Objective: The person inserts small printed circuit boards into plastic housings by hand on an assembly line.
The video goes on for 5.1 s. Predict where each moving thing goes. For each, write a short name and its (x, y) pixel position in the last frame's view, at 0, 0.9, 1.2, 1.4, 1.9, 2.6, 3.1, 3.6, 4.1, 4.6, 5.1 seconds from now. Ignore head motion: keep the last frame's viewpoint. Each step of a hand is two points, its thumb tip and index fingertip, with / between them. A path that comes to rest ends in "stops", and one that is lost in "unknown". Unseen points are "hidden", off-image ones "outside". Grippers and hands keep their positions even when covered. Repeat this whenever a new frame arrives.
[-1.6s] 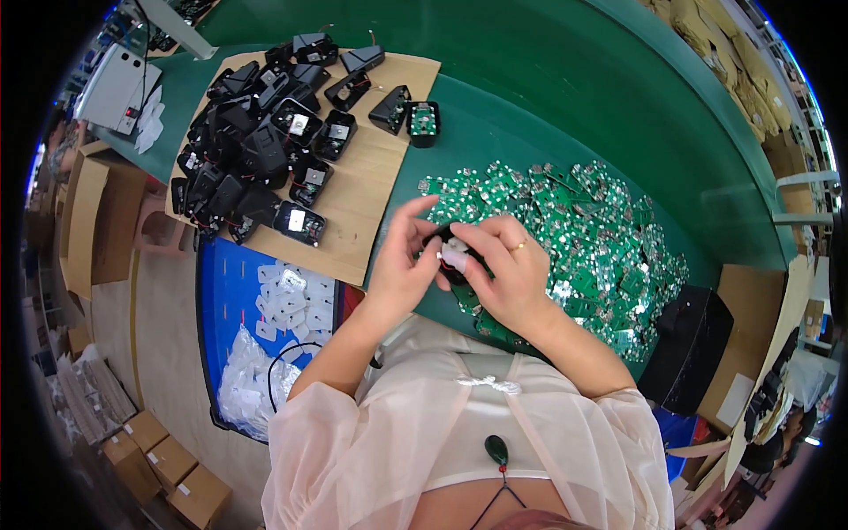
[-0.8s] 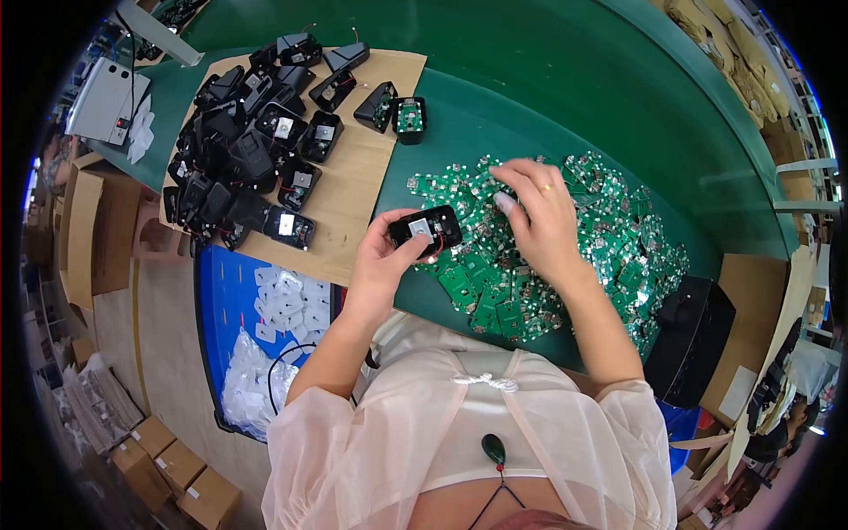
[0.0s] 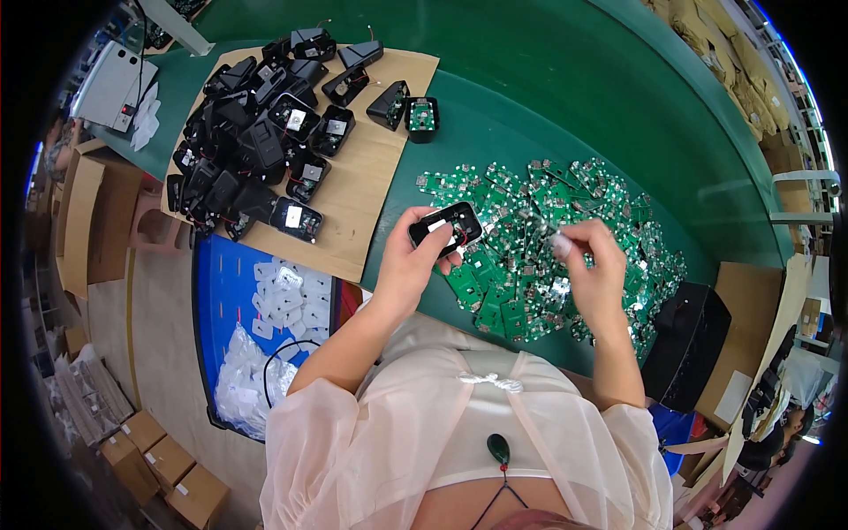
black plastic housing: (445, 229) (473, 240) (472, 252) (467, 250) (470, 241) (477, 253) (475, 258) (474, 256) (480, 260) (480, 258) (461, 256)
green circuit board: (541, 225) (486, 243) (489, 246) (481, 245) (489, 251) (491, 250) (488, 254) (485, 252) (489, 257) (487, 258) (464, 283)
left hand: (449, 224)/(446, 215) (476, 242)/(467, 218) (483, 253)/(479, 234) (477, 251)/(480, 218) (484, 261)/(491, 252) (482, 257)/(479, 224) (482, 259)/(480, 225) (477, 260)/(478, 231) (480, 262)/(482, 232) (481, 265)/(479, 233) (461, 276)/(464, 235)
right hand: (557, 244)/(562, 237) (504, 263)/(509, 251) (496, 270)/(504, 245) (501, 261)/(507, 252) (505, 270)/(509, 257) (507, 278)/(514, 265) (504, 284)/(507, 267) (493, 284)/(497, 260) (487, 276)/(490, 227) (492, 258)/(494, 224) (488, 288)/(490, 252)

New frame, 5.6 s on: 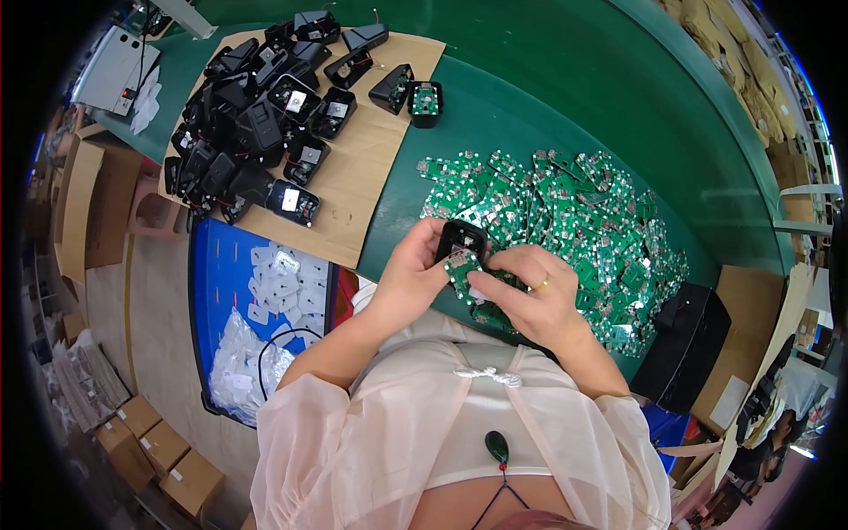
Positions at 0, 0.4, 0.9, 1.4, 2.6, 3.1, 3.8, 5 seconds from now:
black plastic housing: (461, 246) (477, 237) (475, 243) (469, 241) (389, 151) stops
green circuit board: (465, 274) (484, 259) (478, 243) (469, 239) (397, 154) stops
black plastic housing: (334, 113) (334, 113) (334, 113) (334, 113) (352, 120) (435, 254) (422, 221) (447, 245)
green circuit board: hidden hidden hidden hidden hidden hidden (460, 209) (464, 227)
left hand: (466, 251)/(470, 233) (465, 256)/(464, 226) (472, 263)/(464, 230) (465, 241)/(461, 211) (335, 108)/(329, 105) (422, 247)/(420, 218) (415, 220)/(420, 202) (441, 232)/(446, 212)
right hand: (489, 288)/(479, 273) (495, 274)/(495, 259) (495, 267)/(487, 245) (474, 258)/(472, 205) (487, 212)/(485, 193) (452, 237)/(451, 217) (488, 227)/(488, 195) (491, 241)/(503, 214)

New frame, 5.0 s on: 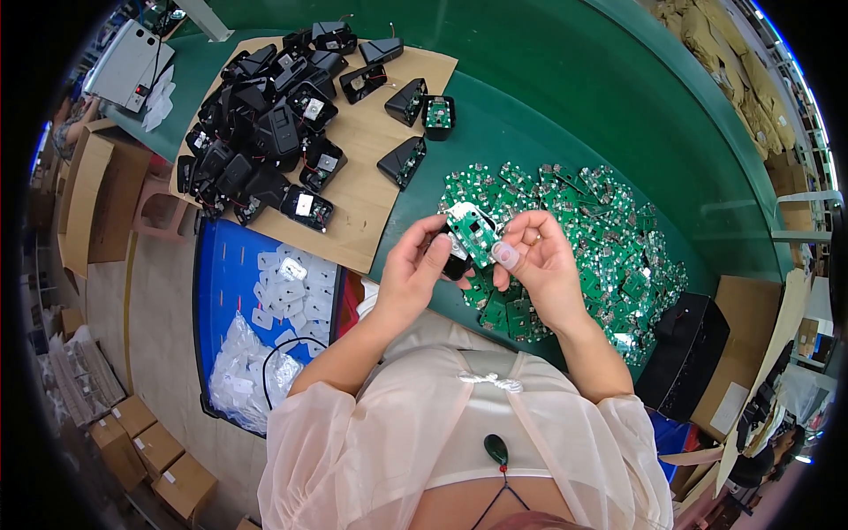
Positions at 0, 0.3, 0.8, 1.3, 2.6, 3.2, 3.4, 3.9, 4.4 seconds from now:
black plastic housing: (457, 252) (459, 253) (468, 250) (466, 251) (463, 260) (482, 259) (483, 253) (475, 261) (493, 261)
green circuit board: (474, 235) (479, 244) (487, 240) (483, 243) (477, 251) (491, 255) (492, 251) (470, 291) (496, 262)
left hand: (452, 239)/(457, 220) (476, 250)/(473, 228) (480, 258)/(483, 249) (480, 253)/(478, 230) (473, 256)/(477, 228) (486, 260)/(489, 231) (481, 265)/(482, 228) (473, 269)/(475, 237) (474, 271)/(470, 240)
right hand: (499, 248)/(511, 223) (496, 255)/(501, 236) (504, 263)/(506, 255) (502, 267)/(505, 254) (501, 287)/(491, 268) (496, 262)/(498, 226) (493, 259)/(496, 221) (497, 304)/(502, 282) (503, 274)/(506, 267)

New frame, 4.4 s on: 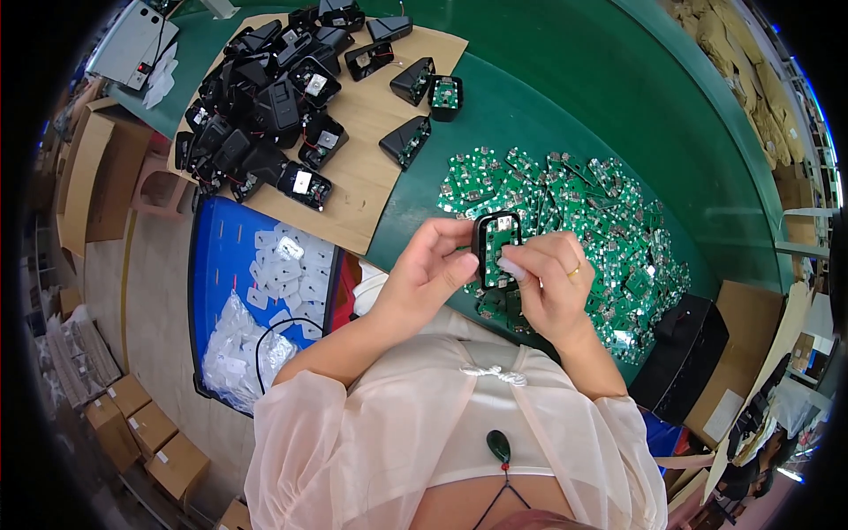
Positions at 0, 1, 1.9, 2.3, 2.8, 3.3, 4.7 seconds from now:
black plastic housing: (496, 248) (485, 243) (397, 109) stops
green circuit board: (500, 248) (485, 242) (397, 107) stops
black plastic housing: (314, 82) (314, 82) (311, 81) (367, 109) (472, 216) (435, 207) (471, 223)
left hand: (475, 257)/(472, 224) (479, 248)/(474, 206) (304, 69)/(309, 48) (339, 101)/(339, 86) (458, 250)/(450, 205) (424, 225)/(420, 178) (473, 228)/(464, 203)
right hand: (505, 262)/(509, 254) (492, 261)/(507, 206) (517, 228)/(513, 208) (497, 232)/(494, 206) (475, 237)/(472, 221) (523, 201)/(506, 162) (515, 240)/(514, 244)

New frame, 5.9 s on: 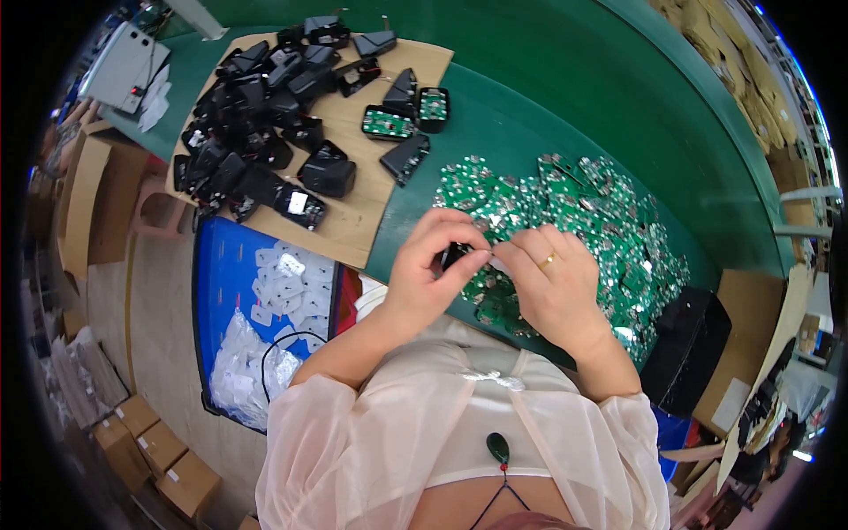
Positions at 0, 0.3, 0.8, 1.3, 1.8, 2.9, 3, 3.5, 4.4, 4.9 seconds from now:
black plastic housing: (458, 254) (456, 261) (436, 245) (451, 251) (454, 254) (460, 269) (461, 268) (463, 258) (475, 261) (477, 268)
green circuit board: (489, 258) (480, 280) (463, 251) (476, 247) (475, 244) (481, 256) (482, 254) (500, 242) (486, 266) (478, 267)
left hand: (485, 256)/(485, 245) (497, 247)/(492, 242) (469, 241)/(465, 211) (473, 245)/(466, 220) (476, 247)/(470, 221) (482, 254)/(474, 230) (482, 254)/(472, 229) (466, 262)/(465, 218) (468, 259)/(468, 236) (484, 270)/(470, 239)
right hand: (514, 268)/(508, 251) (507, 259)/(509, 247) (501, 261)/(501, 251) (501, 268)/(500, 256) (503, 273)/(498, 256) (489, 261)/(491, 237) (490, 258)/(495, 233) (521, 249)/(531, 214) (506, 279)/(499, 259) (499, 280)/(494, 263)

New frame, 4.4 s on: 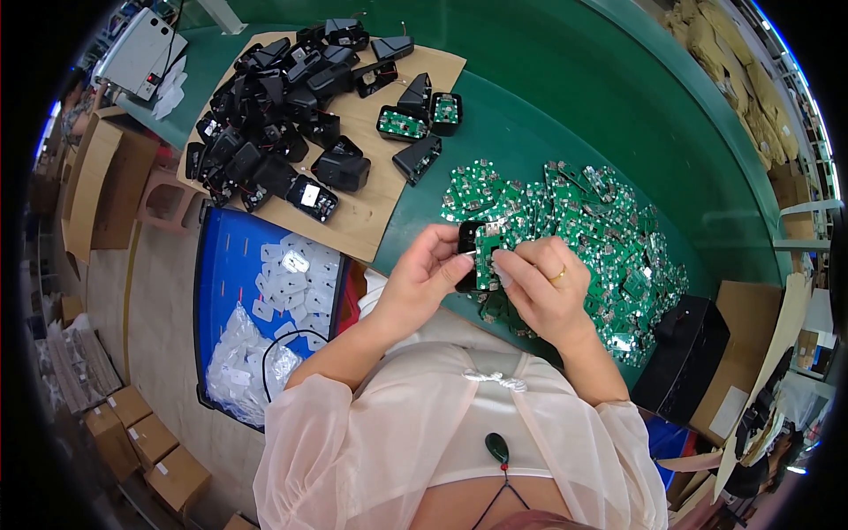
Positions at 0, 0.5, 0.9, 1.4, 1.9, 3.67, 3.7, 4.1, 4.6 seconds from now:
black plastic housing: (477, 254) (480, 259) (478, 248) (467, 231) (473, 244) (363, 103) stops
green circuit board: (489, 257) (481, 257) (483, 244) (466, 231) (473, 244) (363, 102) stops
black plastic housing: (375, 77) (375, 77) (375, 77) hidden hidden (422, 123) (433, 149) (453, 242) (470, 244)
left hand: (470, 256)/(470, 234) (485, 267)/(471, 237) (485, 256)/(469, 228) (453, 233)/(445, 207) (463, 238)/(458, 215) (399, 115)/(388, 104) (420, 138)/(411, 125) (447, 244)/(446, 224) (464, 243)/(469, 223)
right hand: (506, 276)/(500, 255) (499, 278)/(495, 260) (504, 267)/(498, 249) (470, 253)/(479, 207) (474, 253)/(480, 215) (517, 236)/(534, 199) (513, 234)/(532, 194) (475, 264)/(470, 241) (555, 204)/(557, 189)

